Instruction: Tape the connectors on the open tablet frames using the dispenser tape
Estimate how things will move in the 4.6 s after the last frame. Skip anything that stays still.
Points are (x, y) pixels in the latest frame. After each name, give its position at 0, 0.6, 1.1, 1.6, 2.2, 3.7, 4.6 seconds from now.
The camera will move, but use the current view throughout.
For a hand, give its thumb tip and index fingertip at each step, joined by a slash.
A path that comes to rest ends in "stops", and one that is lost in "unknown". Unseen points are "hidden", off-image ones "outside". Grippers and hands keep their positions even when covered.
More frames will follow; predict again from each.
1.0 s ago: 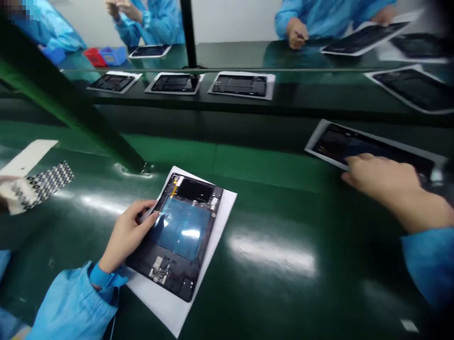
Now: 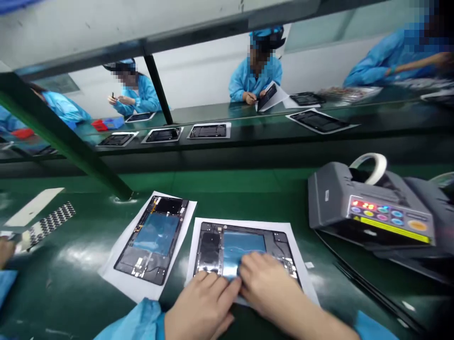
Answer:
open tablet frame on white sheet: (245, 255) (269, 272) hidden hidden (282, 271) (280, 290) (282, 290)
small piece of white tape: hidden hidden hidden (378, 222) (380, 222) (314, 257) (298, 235)
left hand: (232, 310)/(237, 289) (218, 250)/(223, 255) unknown
right hand: (246, 273)/(247, 273) (314, 305)/(310, 317) (453, 257)/outside (382, 238)/(376, 229) (383, 238)/(381, 226) (324, 265)/(319, 262) (305, 239)/(300, 235)

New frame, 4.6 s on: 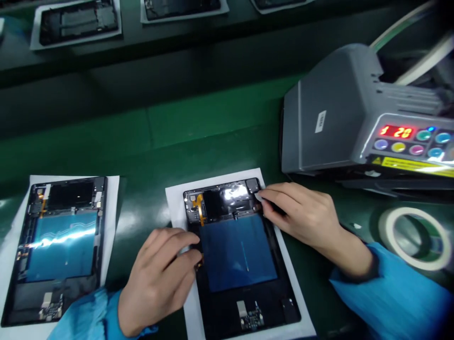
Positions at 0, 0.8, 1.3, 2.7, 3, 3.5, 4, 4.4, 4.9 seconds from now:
left hand: (191, 254)/(203, 256) (256, 221)/(246, 226) (258, 211)/(248, 213) (255, 207)/(249, 212) (253, 208)/(249, 211) (253, 206)/(244, 210) (255, 210)/(248, 211) (258, 210)/(252, 212) (258, 210)/(252, 214)
right hand: (267, 200)/(261, 196) (268, 200)/(265, 198) (274, 197)/(267, 196) (266, 199)/(263, 199) (266, 201)/(262, 201) (270, 209)/(258, 196) stops

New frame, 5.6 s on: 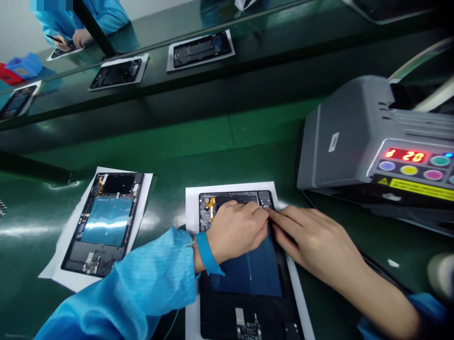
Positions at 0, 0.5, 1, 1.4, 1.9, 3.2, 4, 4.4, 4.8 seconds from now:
left hand: (265, 220)/(259, 223) (266, 219)/(260, 221) (266, 217)/(261, 219) (267, 216)/(261, 220) (267, 214)/(262, 219) (263, 214)/(260, 218) (264, 209)/(261, 212) stops

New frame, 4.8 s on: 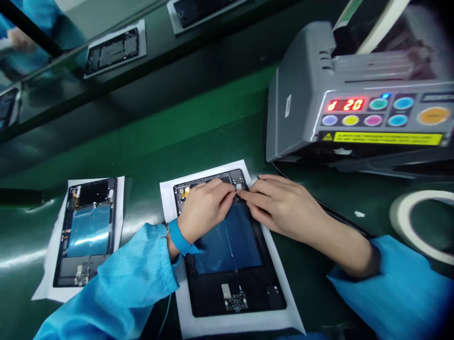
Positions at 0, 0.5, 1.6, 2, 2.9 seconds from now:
small piece of white tape: (343, 151) (343, 151) (252, 223) (191, 190) (189, 195)
left hand: (234, 192)/(234, 194) (161, 243)/(160, 236) (190, 231)/(184, 209) (194, 230)/(188, 202) (194, 232)/(187, 205)
right hand: (249, 199)/(237, 193) (356, 276)/(363, 263) (239, 229)/(232, 223) (191, 192)/(188, 188) (188, 197)/(189, 194)

